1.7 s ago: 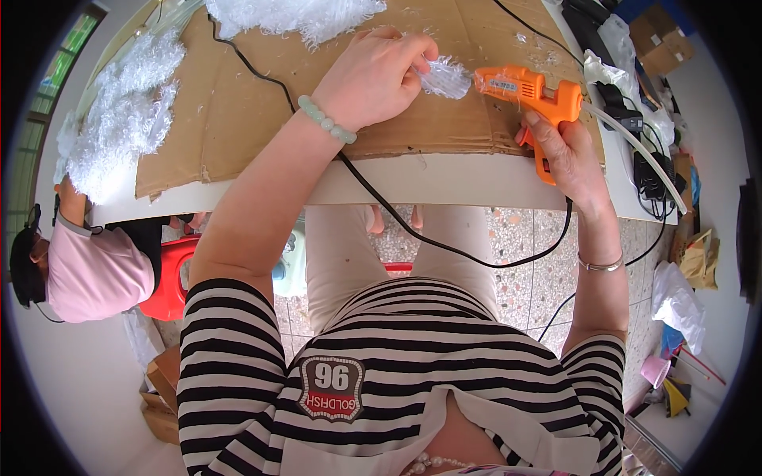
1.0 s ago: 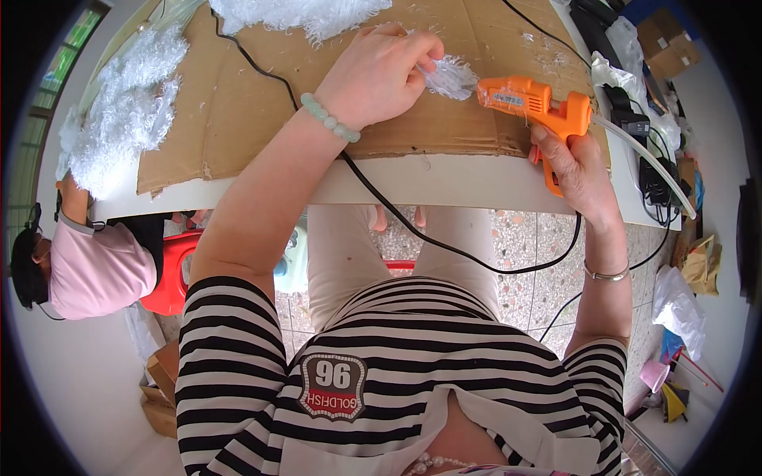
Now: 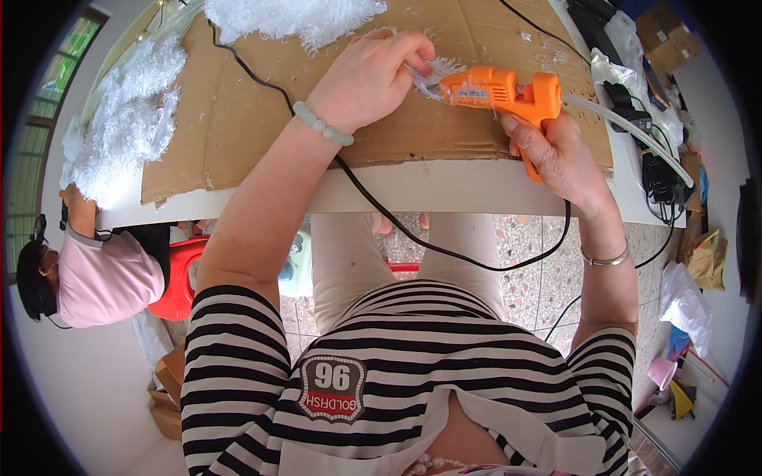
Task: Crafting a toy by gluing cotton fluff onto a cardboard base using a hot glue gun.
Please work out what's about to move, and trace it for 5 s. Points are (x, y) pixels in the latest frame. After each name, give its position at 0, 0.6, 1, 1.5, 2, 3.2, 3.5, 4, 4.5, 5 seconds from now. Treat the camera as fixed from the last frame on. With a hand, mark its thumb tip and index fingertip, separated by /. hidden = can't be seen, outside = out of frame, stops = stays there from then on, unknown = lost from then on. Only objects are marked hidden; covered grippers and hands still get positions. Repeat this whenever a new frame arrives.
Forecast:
orange hot glue gun: (512, 98) (534, 98) (566, 105) (583, 106) (588, 104) (592, 102) (611, 104) stops
left hand: (398, 62)/(422, 56) (406, 73)/(425, 55) (419, 94)/(421, 68) (415, 81)/(413, 74) (410, 70)/(416, 60) (419, 74)/(446, 56) (419, 79)/(442, 75) (421, 78)/(428, 73) (424, 76)/(425, 75) (427, 77)/(426, 69)
right hand: (506, 121)/(512, 131) (529, 121)/(526, 129) (567, 126)/(552, 128) (587, 123)/(562, 129) (593, 121)/(565, 127) (593, 118)/(568, 118) (612, 119)/(588, 111) stops

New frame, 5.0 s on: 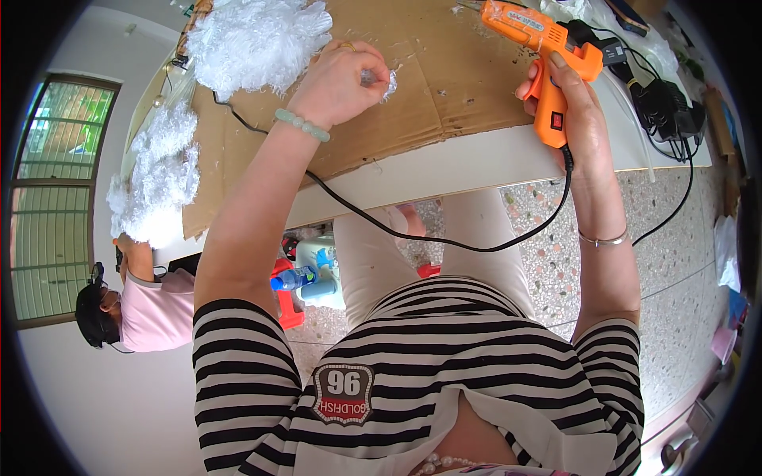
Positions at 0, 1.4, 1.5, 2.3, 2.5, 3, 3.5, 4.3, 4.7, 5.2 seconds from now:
white fluffy wing-shaped fabric piece: (380, 81) (348, 81) (348, 81) (354, 84) (351, 82) (350, 84) (344, 80) (344, 80) (352, 84) (232, 136)
left hand: (380, 85)/(379, 78) (292, 41)/(288, 35) (288, 46)/(285, 35) (308, 77)/(334, 71) (305, 72)/(327, 59) (298, 69)/(316, 60) (288, 67)/(306, 60) (304, 62)/(305, 60) (337, 82)/(348, 61) (220, 69)/(222, 54)
right hand: (556, 56)/(529, 65) (556, 55)/(531, 58) (557, 55)/(532, 58) (559, 60)/(538, 58) (559, 60)/(539, 57) (561, 58)/(537, 62) (561, 57)/(535, 62) (560, 57)/(534, 62) (561, 59)/(536, 60) (567, 61)/(546, 59)

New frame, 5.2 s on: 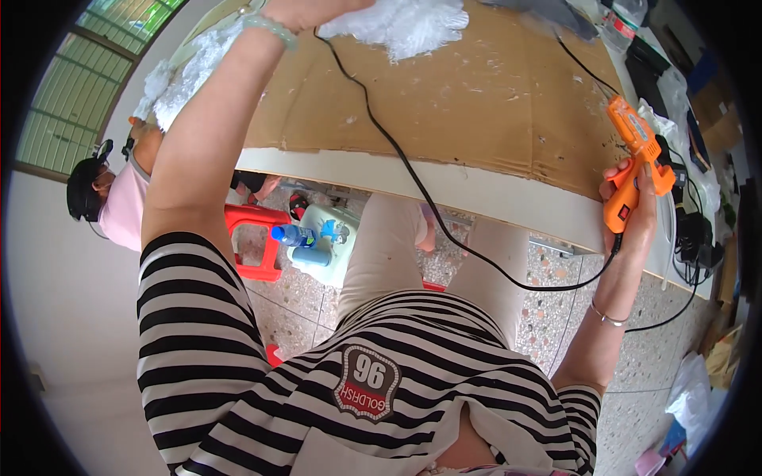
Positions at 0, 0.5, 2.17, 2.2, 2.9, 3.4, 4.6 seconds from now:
white fluffy wing-shaped fabric piece: (326, 72) (235, 81) hidden hidden hidden hidden hidden
white fluffy wing-shaped fabric piece: hidden hidden (409, 23) (410, 27) (484, 92) (482, 96) (482, 88)
left hand: (358, 6)/outside (236, 68)/(232, 62) outside outside (470, 64)/(478, 64) (450, 100)/(444, 81) (466, 108)/(465, 100)

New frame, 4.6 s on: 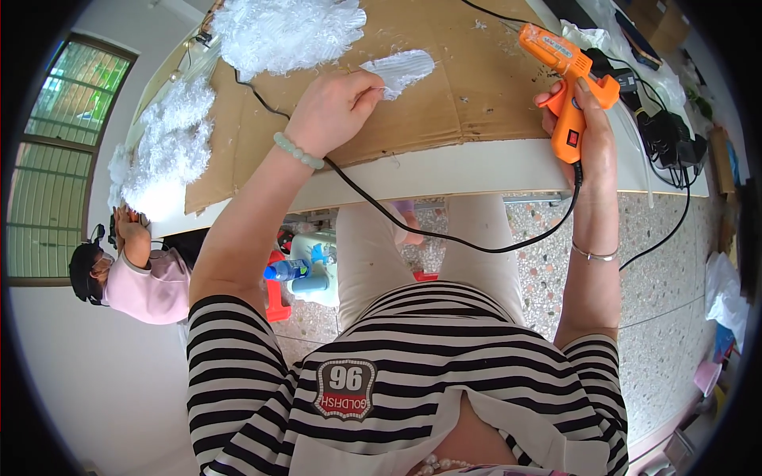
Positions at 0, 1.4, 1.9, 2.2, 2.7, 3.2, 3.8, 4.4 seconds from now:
orange hot glue gun: (574, 67) (575, 66) (589, 81) (584, 85) (583, 85) (585, 85) stops
white fluffy wing-shaped fabric piece: (391, 74) (383, 84) (385, 92) stops
clear plastic cutout sheet: hidden hidden hidden hidden outside outside (434, 17) outside
left hand: (380, 99)/(378, 92) (419, 111)/(414, 70) outside outside/(407, 0) outside outside (420, 21)/(426, 21) outside
right hand: (580, 82)/(555, 83) (583, 74)/(559, 73) (593, 96)/(573, 91) (589, 104)/(568, 95) (584, 101)/(560, 97) (585, 97)/(564, 92) (587, 95)/(565, 92) (588, 102)/(566, 97)

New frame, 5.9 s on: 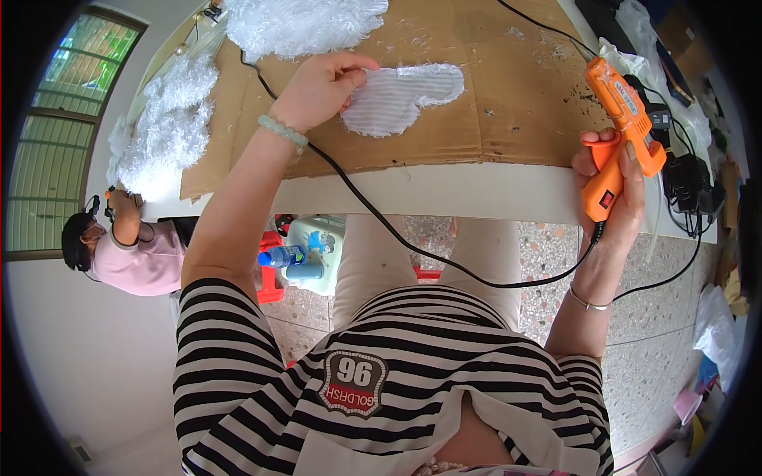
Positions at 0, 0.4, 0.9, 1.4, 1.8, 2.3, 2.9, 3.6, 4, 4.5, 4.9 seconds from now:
left hand: (361, 77)/(374, 70) (354, 71)/(361, 64) (363, 117)/(360, 93) (362, 116)/(369, 97) (364, 106)/(370, 96) (359, 112)/(373, 102) (375, 120)/(378, 104) (361, 128)/(376, 108) (355, 130)/(370, 109) (338, 117)/(344, 111) (277, 107)/(289, 110)

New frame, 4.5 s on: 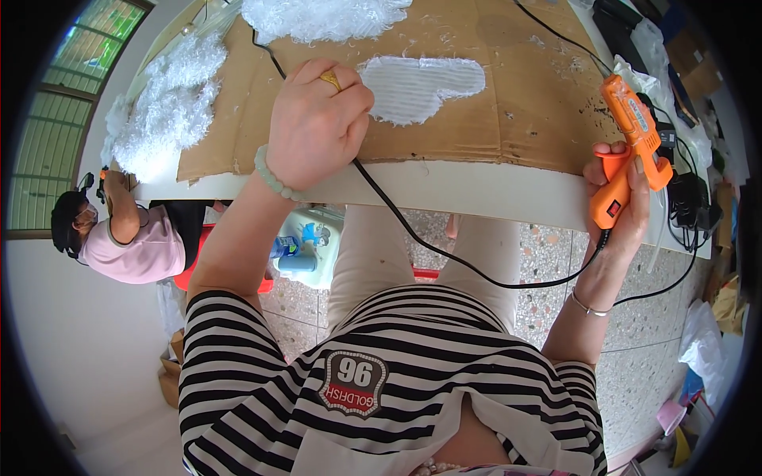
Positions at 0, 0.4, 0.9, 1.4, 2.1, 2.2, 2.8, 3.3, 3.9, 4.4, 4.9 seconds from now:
orange hot glue gun: (639, 138) (637, 137) (647, 131) (457, 10) (451, 25) (449, 26) outside (567, 69) (552, 44) (524, 29) (526, 31)
left hand: (357, 105)/(365, 100) (291, 90)/(304, 94) (338, 96)/(341, 89) (348, 94)/(349, 86) (230, 174)/(238, 164) (177, 214)/(179, 210) (273, 134)/(275, 121) (433, 149)/(431, 113) (453, 156)/(460, 114) (443, 159)/(463, 110) (439, 157)/(455, 110)
right hand: (637, 163)/(616, 143) (638, 161)/(616, 142) (647, 152)/(625, 131) (449, 25)/(426, 33) (449, 41)/(435, 47) (444, 42)/(431, 47) (538, 11)/(513, 9) (561, 90)/(549, 85) (552, 66)/(533, 67) (535, 43)/(510, 50) (538, 44)/(515, 51)

